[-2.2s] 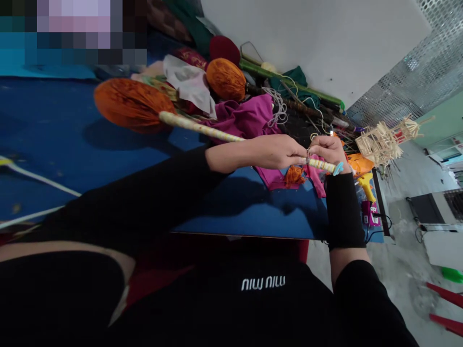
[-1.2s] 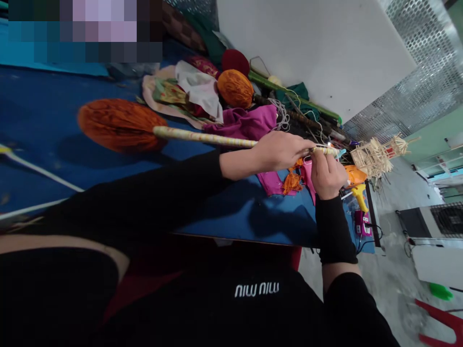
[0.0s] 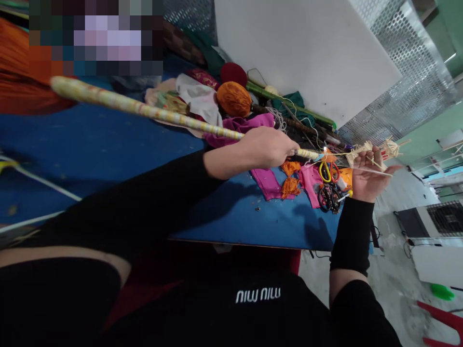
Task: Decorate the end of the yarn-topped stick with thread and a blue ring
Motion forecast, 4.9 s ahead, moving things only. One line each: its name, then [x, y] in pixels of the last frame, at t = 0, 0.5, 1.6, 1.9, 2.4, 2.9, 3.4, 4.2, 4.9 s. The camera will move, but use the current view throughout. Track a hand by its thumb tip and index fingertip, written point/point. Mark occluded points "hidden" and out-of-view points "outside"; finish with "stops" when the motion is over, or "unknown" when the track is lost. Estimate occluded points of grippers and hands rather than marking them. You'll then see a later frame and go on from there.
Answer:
wrapped stick with orange yarn head: [184, 121] [198, 140] [208, 142] [207, 142] [191, 125] [186, 119] [210, 141] [217, 142] [224, 153]
pale yellow thread: [354, 169] [323, 168] [310, 139] [317, 148] [329, 140] [285, 130] [315, 141] [309, 157] [308, 171]
left hand: [289, 151]/[289, 157] [296, 130]/[303, 127] [301, 134]/[308, 129] [302, 134]/[309, 127] [289, 108]/[297, 95] [286, 97]/[295, 84] [301, 133]/[309, 122] [305, 145]/[301, 151] [304, 175]/[301, 183]
right hand: [396, 162]/[367, 149] [333, 202]/[333, 197] [307, 143]/[305, 150] [322, 148]/[317, 157] [341, 174]/[346, 172] [369, 173]/[364, 175] [315, 146]/[308, 156] [309, 152]/[314, 169] [312, 151]/[314, 167]

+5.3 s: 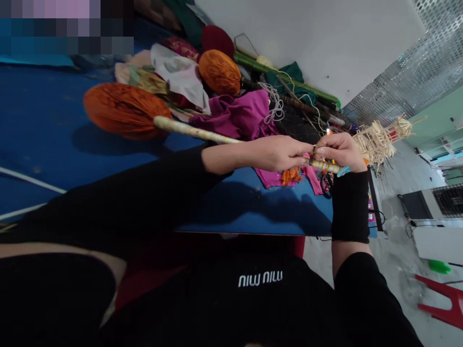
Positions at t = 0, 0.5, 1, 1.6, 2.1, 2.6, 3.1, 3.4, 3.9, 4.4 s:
wrapped stick with orange yarn head: [217, 138] [185, 113] [191, 125] [216, 129] [219, 130] [222, 131] [211, 126] [211, 129] [212, 129] [216, 132]
pale yellow thread: [314, 154] [326, 140] [309, 142] [312, 154] [315, 147] [311, 151] [320, 147] [314, 148] [312, 152] [312, 151]
left hand: [304, 163]/[308, 166] [299, 139]/[302, 139] [301, 130]/[299, 131] [306, 146]/[308, 147] [305, 154]/[309, 160] [304, 156]/[307, 159] [307, 135]/[313, 136] [307, 138]/[310, 137] [306, 148]/[309, 149] [306, 157]/[306, 158]
right hand: [316, 151]/[317, 159] [334, 141]/[335, 147] [306, 156]/[304, 165] [311, 144]/[313, 152] [310, 137]/[318, 145] [310, 149]/[314, 154] [324, 149]/[325, 153] [313, 160]/[309, 159] [310, 152]/[307, 160] [311, 142]/[313, 150]

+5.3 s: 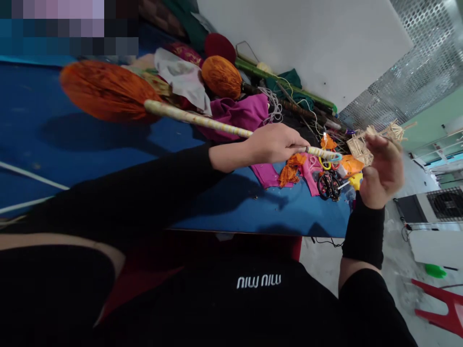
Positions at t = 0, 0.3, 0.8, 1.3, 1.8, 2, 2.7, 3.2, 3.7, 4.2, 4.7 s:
wrapped stick with orange yarn head: [213, 124] [186, 102] [186, 107] [187, 114] [196, 124] [204, 125] [212, 130] [212, 128] [214, 132] stops
pale yellow thread: [315, 157] [317, 158] [325, 139] [303, 155] [309, 133] [308, 137] [317, 149] [310, 150] [308, 150] [306, 155] [320, 150]
left hand: [300, 149]/[307, 150] [296, 135]/[299, 135] [296, 135]/[301, 134] [297, 124]/[298, 125] [299, 126]/[304, 122] [299, 127]/[302, 125] [303, 135]/[304, 135] [303, 137]/[305, 136] [301, 152]/[302, 154] [298, 160]/[305, 163] [301, 154]/[309, 155]

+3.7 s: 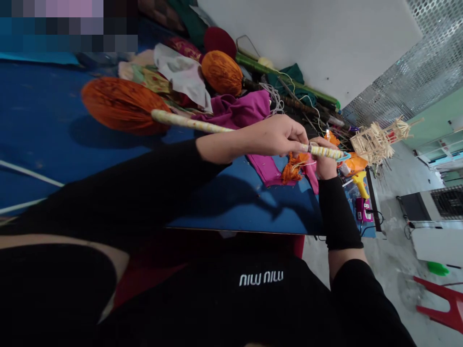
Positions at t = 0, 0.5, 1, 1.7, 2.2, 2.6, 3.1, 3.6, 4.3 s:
wrapped stick with orange yarn head: [216, 129] [215, 132] [215, 131] [217, 135] [217, 133] [216, 134] [219, 139] stops
pale yellow thread: [311, 147] [310, 152] [324, 147] [312, 163] [313, 160] [313, 157] [312, 157] [317, 155] [315, 161]
left hand: [304, 150]/[305, 152] [301, 158]/[308, 161] [304, 152]/[312, 152] [307, 148]/[310, 148] [305, 150]/[308, 150] [307, 158]/[309, 161] [303, 164]/[305, 170] [307, 150]/[313, 151] [307, 155]/[311, 156]
right hand: [308, 139]/[305, 149] [309, 144]/[305, 146] [331, 144]/[331, 149] [308, 174]/[303, 172] [308, 169]/[303, 173] [314, 147]/[314, 154] [308, 152]/[315, 157] [319, 160]/[319, 165] [313, 172]/[307, 168]

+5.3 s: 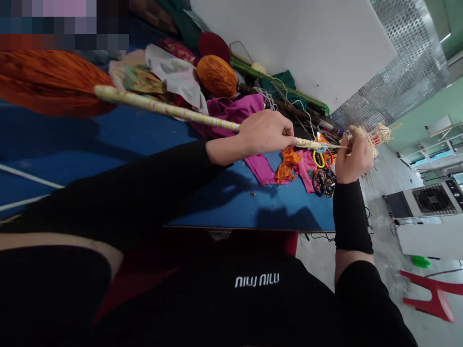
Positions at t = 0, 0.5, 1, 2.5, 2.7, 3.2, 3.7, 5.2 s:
wrapped stick with orange yarn head: [188, 115] [190, 116] [202, 125] [213, 132] [211, 132] [215, 136] [215, 134] [209, 120]
pale yellow thread: [329, 147] [297, 151] [298, 141] [307, 150] [310, 147] [307, 154] [308, 156] [292, 144]
left hand: [294, 140]/[290, 142] [295, 120]/[291, 126] [301, 129]/[297, 134] [292, 156]/[297, 160] [296, 149]/[299, 152] [300, 150]/[303, 150] [299, 149]/[302, 150] [296, 123]/[290, 127]
right hand: [345, 135]/[347, 128] [311, 190]/[313, 176] [296, 144]/[292, 145] [306, 149]/[310, 154] [315, 148]/[315, 154] [307, 161]/[303, 163] [307, 163]/[301, 163] unknown

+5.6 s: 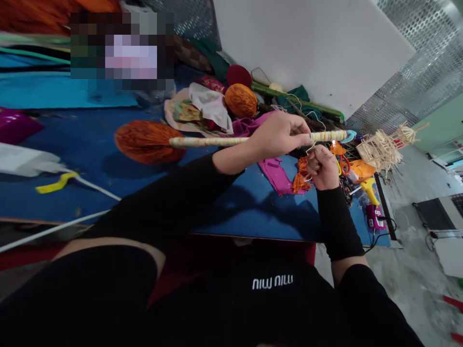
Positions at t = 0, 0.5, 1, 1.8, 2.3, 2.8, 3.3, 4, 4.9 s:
wrapped stick with orange yarn head: [235, 142] [233, 139] [241, 147] [241, 148] [238, 149] [242, 150] [230, 141] [230, 142] hidden
pale yellow thread: [311, 147] [310, 147] [310, 162] [316, 160] [317, 162] [315, 165] [338, 160] [312, 153] [316, 154]
left hand: [310, 141]/[307, 139] [305, 142]/[304, 144] [307, 160]/[308, 167] [306, 166]/[307, 171] [311, 158]/[313, 159] [314, 164]/[311, 164] [308, 156]/[307, 159] [316, 139]/[313, 144] unknown
right hand: [313, 144]/[312, 157] [308, 151]/[314, 161] [308, 148]/[315, 158] [318, 161]/[316, 165] [317, 170]/[313, 173] [306, 171]/[304, 171] [348, 147]/[346, 141] [316, 157]/[316, 154] [313, 147]/[319, 158]

